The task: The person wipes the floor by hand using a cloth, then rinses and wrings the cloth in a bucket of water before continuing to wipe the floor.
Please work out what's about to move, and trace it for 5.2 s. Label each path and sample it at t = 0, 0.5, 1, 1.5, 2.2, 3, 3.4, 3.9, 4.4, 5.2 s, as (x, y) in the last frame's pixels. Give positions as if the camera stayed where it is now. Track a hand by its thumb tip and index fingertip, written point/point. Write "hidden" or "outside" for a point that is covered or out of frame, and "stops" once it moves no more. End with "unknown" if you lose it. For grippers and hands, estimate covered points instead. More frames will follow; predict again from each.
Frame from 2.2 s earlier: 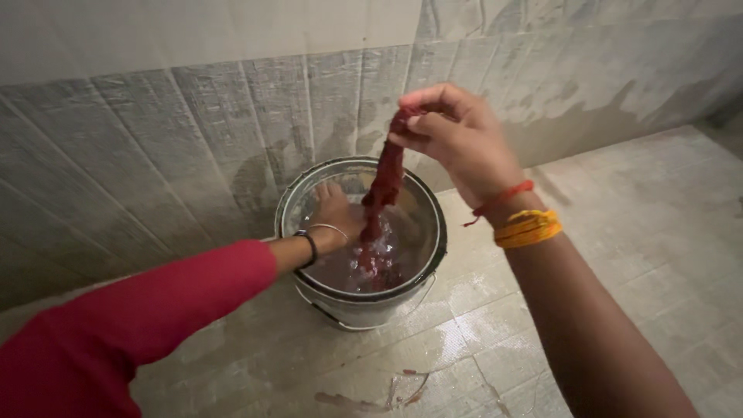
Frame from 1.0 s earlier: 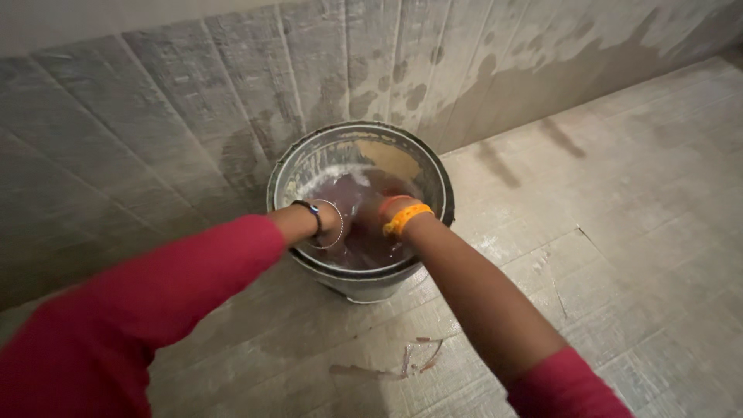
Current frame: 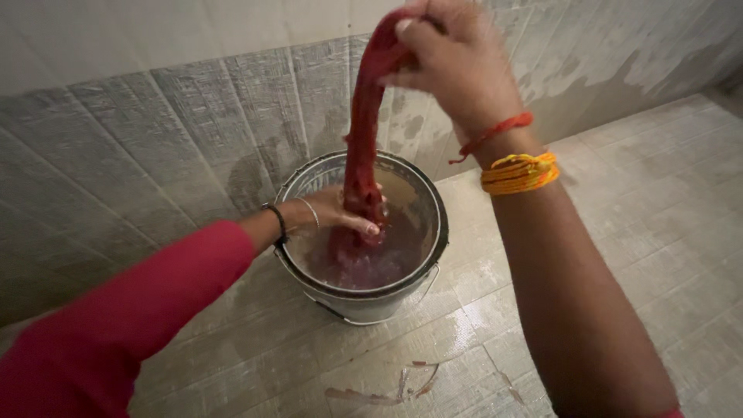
dark red cloth: (363, 157) (352, 226) (354, 218) (355, 209) (353, 213) (351, 218) (359, 210) (370, 198) (383, 185) (382, 199)
left hand: (371, 232)/(382, 193) (337, 233)/(342, 218) (347, 263)/(347, 255) (344, 181)/(351, 169) (364, 245)/(364, 238) (350, 205)/(351, 177) (338, 238)/(354, 209) (356, 233)/(370, 212) (365, 213)/(369, 191) (340, 268)/(342, 263)
right hand: (403, 34)/(389, 35) (382, 203)/(376, 204) (377, 256)/(378, 251) (392, 217)/(395, 222) (393, 228)/(395, 225) (350, 205)/(352, 169) (360, 268)/(359, 264) (386, 261)/(386, 258) (390, 170)/(384, 146) (407, 273)/(404, 266)

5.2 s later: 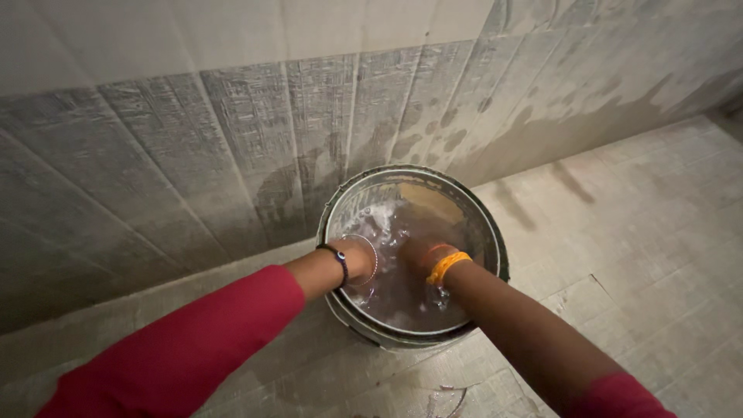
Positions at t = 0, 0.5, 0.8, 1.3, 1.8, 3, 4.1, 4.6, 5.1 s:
dark red cloth: (444, 228) (442, 238) (484, 186) (430, 214) hidden hidden (398, 238) (404, 224) (415, 202)
left hand: (360, 283)/(361, 275) (382, 216)/(396, 197) (380, 209)/(398, 190) (379, 210)/(394, 191) (382, 219)/(392, 199) (382, 222)/(395, 205) (382, 248)/(378, 224) (356, 261)/(372, 251) (390, 193)/(404, 165)
right hand: (425, 285)/(420, 276) (473, 205)/(452, 185) (524, 142)/(500, 120) (454, 199)/(426, 171) (423, 272)/(421, 263) (416, 275)/(419, 272) (400, 243)/(396, 229) (409, 265)/(410, 257) (422, 171)/(409, 156)

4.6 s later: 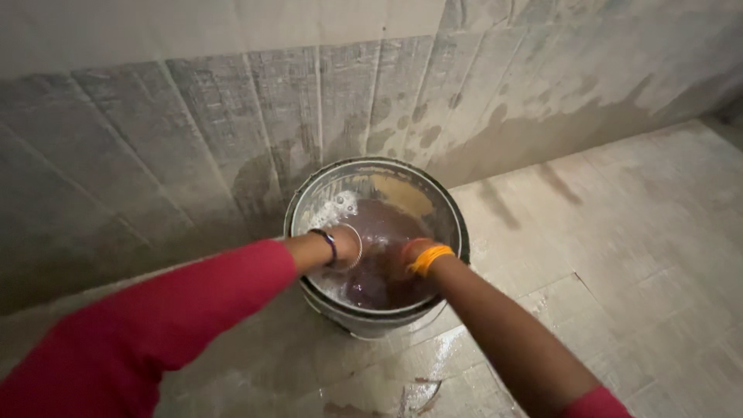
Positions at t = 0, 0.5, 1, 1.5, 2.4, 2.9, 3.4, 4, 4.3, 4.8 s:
dark red cloth: (387, 228) (391, 205) (385, 255) (371, 261) (376, 227) (384, 230) (393, 233) (390, 259) (391, 244) (395, 207)
left hand: (346, 267)/(362, 257) (369, 197)/(383, 169) (376, 266)/(370, 254) (355, 265)/(357, 251) (376, 175)/(377, 189) (370, 283)/(368, 278) (371, 225)/(387, 203) (370, 270)/(370, 260) (369, 286)/(378, 268) (378, 258)/(405, 213)
right hand: (399, 271)/(400, 263) (397, 174)/(385, 160) (398, 270)/(375, 262) (401, 272)/(399, 267) (405, 201)/(393, 192) (405, 300)/(405, 292) (406, 180)/(398, 184) (392, 271)/(392, 261) (409, 290)/(410, 282) (427, 159)/(420, 157)

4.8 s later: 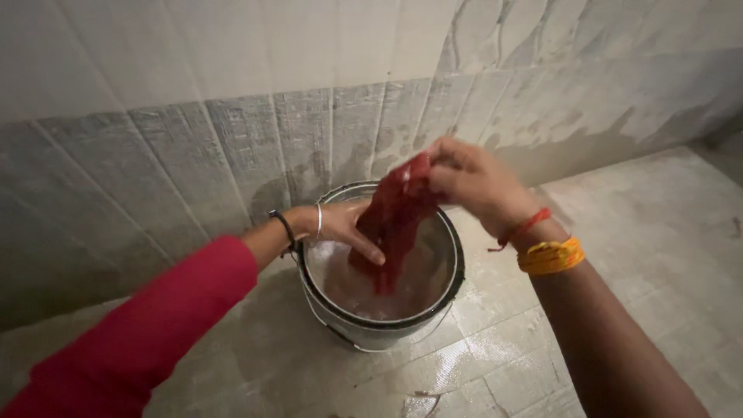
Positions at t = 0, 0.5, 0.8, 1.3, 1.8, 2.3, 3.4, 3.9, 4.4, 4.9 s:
dark red cloth: (395, 221) (410, 186) (393, 205) (391, 199) (388, 193) (400, 199) (371, 221) (383, 210) (386, 211) (392, 215)
left hand: (378, 267)/(404, 228) (385, 210)/(397, 179) (392, 201)/(409, 178) (381, 258)/(385, 248) (381, 192)/(397, 167) (382, 214)/(369, 159) (371, 240)/(378, 246) (373, 245)/(374, 227) (367, 213)/(370, 197) (375, 204)/(380, 194)
right hand: (424, 179)/(418, 177) (482, 157)/(470, 165) (449, 229)/(437, 206) (420, 234)/(415, 223) (374, 246)/(398, 146) (392, 207)/(397, 165) (399, 208)/(383, 184) (404, 215)/(396, 188) (386, 237)/(386, 227) (385, 244)/(392, 243)

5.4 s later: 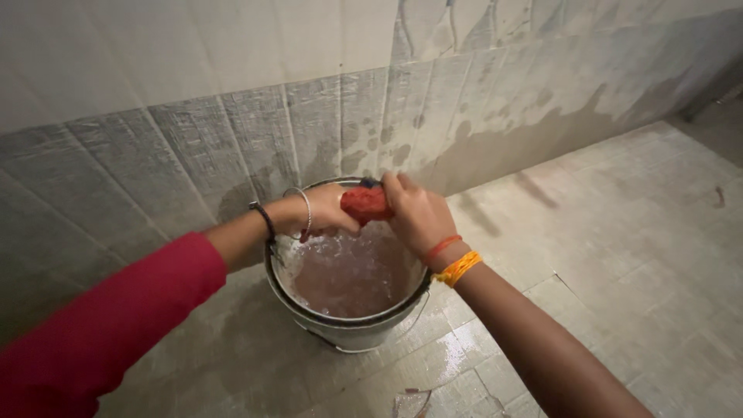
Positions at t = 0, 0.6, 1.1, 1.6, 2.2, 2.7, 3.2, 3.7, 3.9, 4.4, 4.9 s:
dark red cloth: (365, 203) (356, 231) (364, 230) (360, 220) (497, 175) (741, 252) outside outside outside outside outside
left hand: (356, 231)/(361, 220) (345, 218)/(348, 210) (363, 217)/(360, 207) (356, 209)/(355, 204) (492, 208)/(476, 170) (727, 222)/(717, 241) outside outside outside outside outside
right hand: (387, 210)/(390, 189) (354, 260)/(362, 255) (355, 260)/(377, 256) (354, 245)/(364, 249) (537, 194)/(520, 167) outside outside outside outside outside outside

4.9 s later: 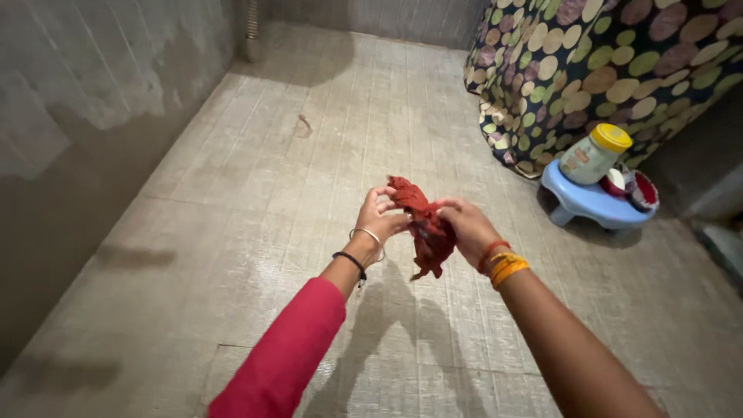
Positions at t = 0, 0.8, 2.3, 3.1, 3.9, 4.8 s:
dark red cloth: (426, 226) (514, 269) (504, 267) (496, 266) (515, 253) (560, 272)
left hand: (405, 214)/(390, 192) (482, 256)/(459, 247) (459, 353)/(441, 290) stops
right hand: (440, 214)/(431, 206) (554, 245)/(556, 244) (522, 251)/(519, 243) (520, 279)/(519, 251) (520, 251)/(523, 247) (559, 299)/(553, 280)

